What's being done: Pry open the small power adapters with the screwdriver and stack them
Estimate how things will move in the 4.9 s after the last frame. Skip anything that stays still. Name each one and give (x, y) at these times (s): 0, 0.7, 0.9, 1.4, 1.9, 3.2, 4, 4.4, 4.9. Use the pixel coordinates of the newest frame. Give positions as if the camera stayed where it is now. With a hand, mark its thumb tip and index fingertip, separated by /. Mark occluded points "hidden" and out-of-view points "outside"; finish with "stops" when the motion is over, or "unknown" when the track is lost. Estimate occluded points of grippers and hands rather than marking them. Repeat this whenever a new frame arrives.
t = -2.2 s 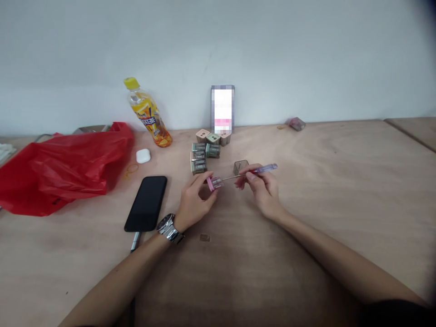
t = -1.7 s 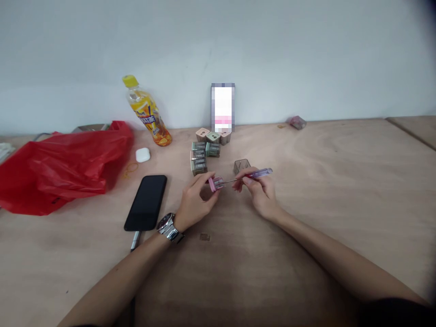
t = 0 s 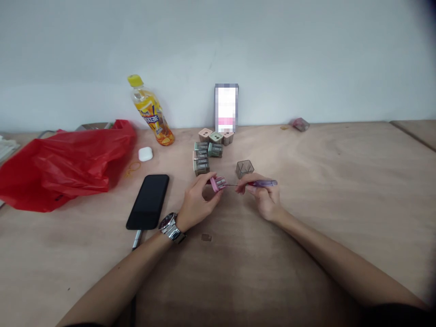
screwdriver with purple and red handle: (251, 183) (240, 181) (236, 183) (239, 178) (235, 177) (240, 177) (241, 177) (237, 174) (241, 175)
right hand: (247, 186)/(240, 188) (235, 185)/(226, 185) (231, 186)/(230, 188) (230, 186)/(231, 186) (230, 186)/(232, 187) (234, 184)/(231, 186) (233, 186)/(229, 184) stops

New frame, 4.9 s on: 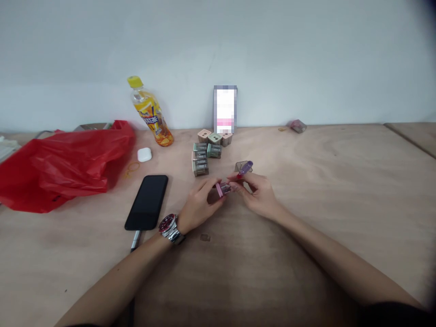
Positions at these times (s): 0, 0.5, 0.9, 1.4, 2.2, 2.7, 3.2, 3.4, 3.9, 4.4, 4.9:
screwdriver with purple and red handle: (239, 175) (236, 177) (242, 177) (241, 178) (238, 183) (238, 182) (248, 179) (245, 180) (232, 213) (232, 222) (232, 222)
pink adapter body: (221, 189) (222, 190) (221, 189) (221, 189) (221, 189) (221, 188) (219, 186) (219, 186) (214, 179) (218, 181) (219, 181)
smoky transparent adapter cover: (242, 166) (242, 166) (242, 166) (242, 166) (242, 166) (242, 166) (242, 166) (242, 166) (242, 166) (242, 166) (239, 178)
left hand: (223, 197)/(223, 180) (224, 198)/(224, 182) (223, 196)/(223, 180) (223, 196)/(223, 180) (222, 196)/(223, 181) (223, 196)/(223, 180) (222, 193)/(221, 178) (222, 193)/(221, 177) (218, 187)/(212, 173) (221, 188)/(215, 171) (221, 189)/(215, 171)
right hand: (231, 184)/(229, 181) (227, 185)/(232, 185) (231, 188)/(228, 187) (232, 188)/(228, 187) (230, 191)/(227, 189) (232, 189)/(227, 187) (234, 189)/(230, 186) (234, 189)/(229, 187) (252, 220)/(254, 225) (250, 178)/(259, 171) (244, 184)/(240, 170)

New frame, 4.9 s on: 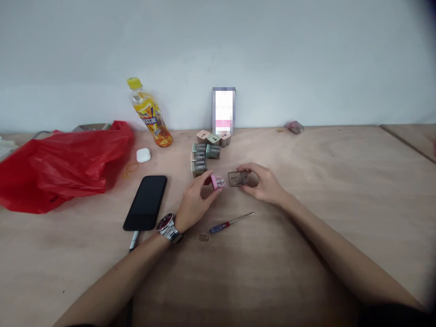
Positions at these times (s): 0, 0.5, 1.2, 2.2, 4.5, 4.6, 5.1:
pink adapter body: (217, 182) (219, 183) (222, 188) (221, 190) (209, 155) stops
smoky transparent adapter cover: (237, 178) (236, 180) (232, 187) (231, 189) (215, 157) stops
beige adapter body: (225, 136) (225, 136) (225, 136) (225, 136) (226, 133) (226, 134) (237, 160)
smoky transparent adapter cover: (225, 143) (225, 143) (225, 143) (225, 143) (225, 140) (225, 141) (236, 170)
left hand: (219, 190)/(214, 171) (220, 192)/(215, 172) (225, 199)/(221, 179) (225, 200)/(221, 182) unknown
right hand: (242, 185)/(238, 171) (237, 190)/(236, 173) (233, 199)/(228, 180) (229, 202)/(225, 181) (228, 145)/(226, 135) (226, 145)/(226, 134) (235, 174)/(236, 155)

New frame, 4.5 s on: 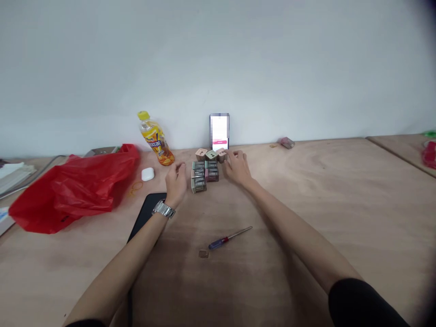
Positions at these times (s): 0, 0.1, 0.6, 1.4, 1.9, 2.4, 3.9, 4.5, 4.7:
beige adapter body: (222, 153) (222, 153) (232, 177) (233, 207) (223, 205) (222, 206) (214, 202) stops
smoky transparent adapter cover: (222, 158) (222, 158) (232, 185) (236, 211) (231, 204) (230, 204) (242, 187) (237, 184) (237, 184)
right hand: (225, 162)/(223, 153) (223, 162)/(223, 152) (232, 189)/(232, 171) (229, 220)/(228, 188) (231, 213)/(229, 194) (231, 212)/(225, 199) (242, 194)/(246, 181) (231, 206)/(228, 196) (226, 211)/(225, 202)

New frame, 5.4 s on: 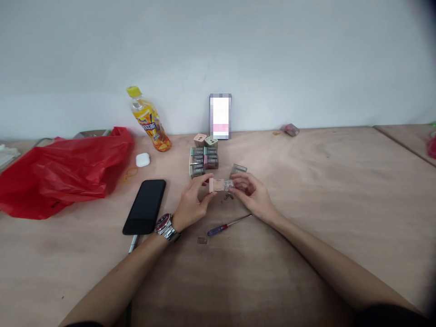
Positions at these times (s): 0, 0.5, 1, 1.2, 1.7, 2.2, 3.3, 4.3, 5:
screwdriver with purple and red handle: (228, 225) (228, 225) (228, 225) (228, 225) (228, 225) (228, 225) (228, 225) (229, 225) (244, 185)
small clear plastic insert: (229, 184) (226, 187) (231, 184) (235, 180) (233, 183) (230, 187) (225, 193) (219, 189) (220, 191)
left hand: (213, 192)/(213, 176) (215, 194)/(216, 178) (217, 195)/(217, 178) (217, 195)/(217, 178) (216, 195)/(217, 179) (216, 195)/(217, 179) (220, 200)/(221, 184) (213, 191)/(219, 176) (215, 193)/(220, 178)
right hand: (232, 190)/(231, 179) (232, 188)/(229, 182) (235, 188)/(231, 179) (242, 182)/(234, 181) (238, 180)/(234, 178) (232, 193)/(230, 180) (229, 196)/(224, 187) (240, 227)/(240, 228) (237, 190)/(240, 187)

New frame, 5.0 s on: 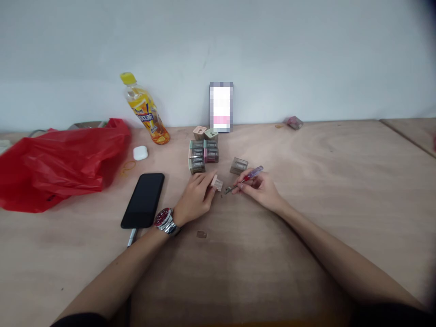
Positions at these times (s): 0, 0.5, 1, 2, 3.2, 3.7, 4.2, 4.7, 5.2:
screwdriver with purple and red handle: (245, 179) (244, 179) (244, 180) hidden (240, 194) stops
left hand: (215, 187)/(220, 171) (218, 193)/(223, 175) (220, 195)/(224, 191) (218, 193)/(223, 190) (218, 190)/(219, 173) (222, 194)/(220, 176) stops
right hand: (238, 184)/(241, 182) (238, 183)/(241, 181) (237, 185)/(240, 182) (230, 195)/(225, 190) (237, 186)/(231, 183) (236, 188)/(230, 183) (239, 181)/(240, 183) (241, 175)/(241, 176) (238, 181)/(231, 176)

